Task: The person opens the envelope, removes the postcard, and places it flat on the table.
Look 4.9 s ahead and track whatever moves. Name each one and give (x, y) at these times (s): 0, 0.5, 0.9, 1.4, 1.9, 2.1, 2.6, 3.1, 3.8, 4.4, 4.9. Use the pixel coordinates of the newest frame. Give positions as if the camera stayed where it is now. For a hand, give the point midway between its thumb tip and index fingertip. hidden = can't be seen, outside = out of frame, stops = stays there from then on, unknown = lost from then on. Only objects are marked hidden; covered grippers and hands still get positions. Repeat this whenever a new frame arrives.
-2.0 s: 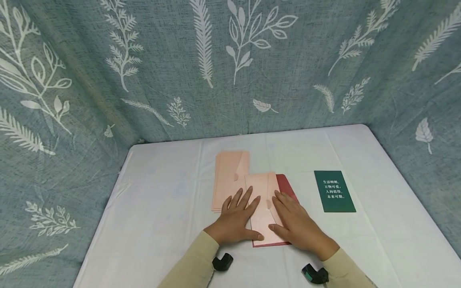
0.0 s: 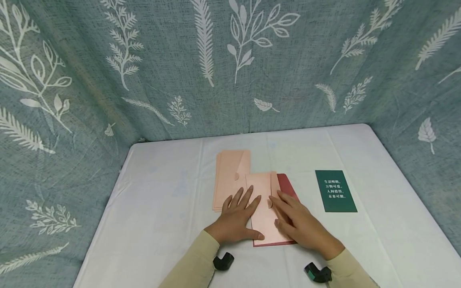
right hand: (262, 206) (263, 206) (265, 205) (269, 200) (274, 197) (275, 196) (276, 196) (278, 196) stops

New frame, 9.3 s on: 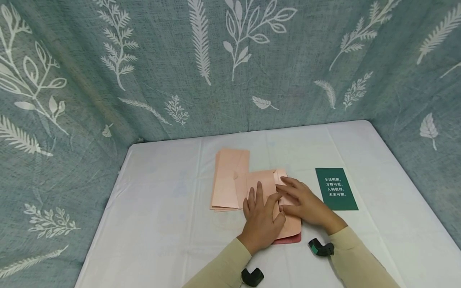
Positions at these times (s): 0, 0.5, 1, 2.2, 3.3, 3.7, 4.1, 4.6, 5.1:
right hand: (268, 195) (267, 195) (267, 195) (268, 196) (270, 194) (272, 194) (274, 194) (278, 193) (280, 193)

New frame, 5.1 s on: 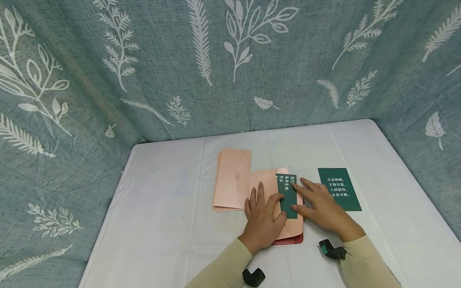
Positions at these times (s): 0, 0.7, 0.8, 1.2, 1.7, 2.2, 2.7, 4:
green postcard with sideways text: (287, 196) (288, 196) (289, 196) (290, 195) (290, 194) (290, 194) (291, 193) (302, 184)
right hand: (282, 193) (285, 193) (286, 193) (288, 190) (296, 179) (290, 185) (292, 185) (303, 179)

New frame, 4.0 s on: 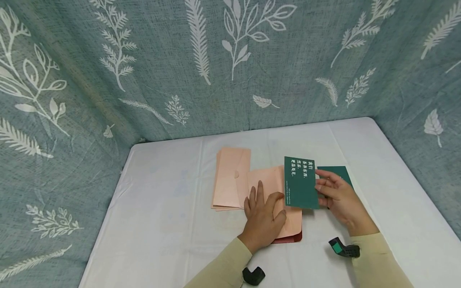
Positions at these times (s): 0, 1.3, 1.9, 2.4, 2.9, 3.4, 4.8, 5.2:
green postcard with sideways text: (301, 182) (326, 174) (336, 172) (341, 173) (344, 176) (342, 182) stops
right hand: (302, 177) (328, 170) (337, 167) (344, 168) (344, 171) (345, 174) (286, 188) (285, 193)

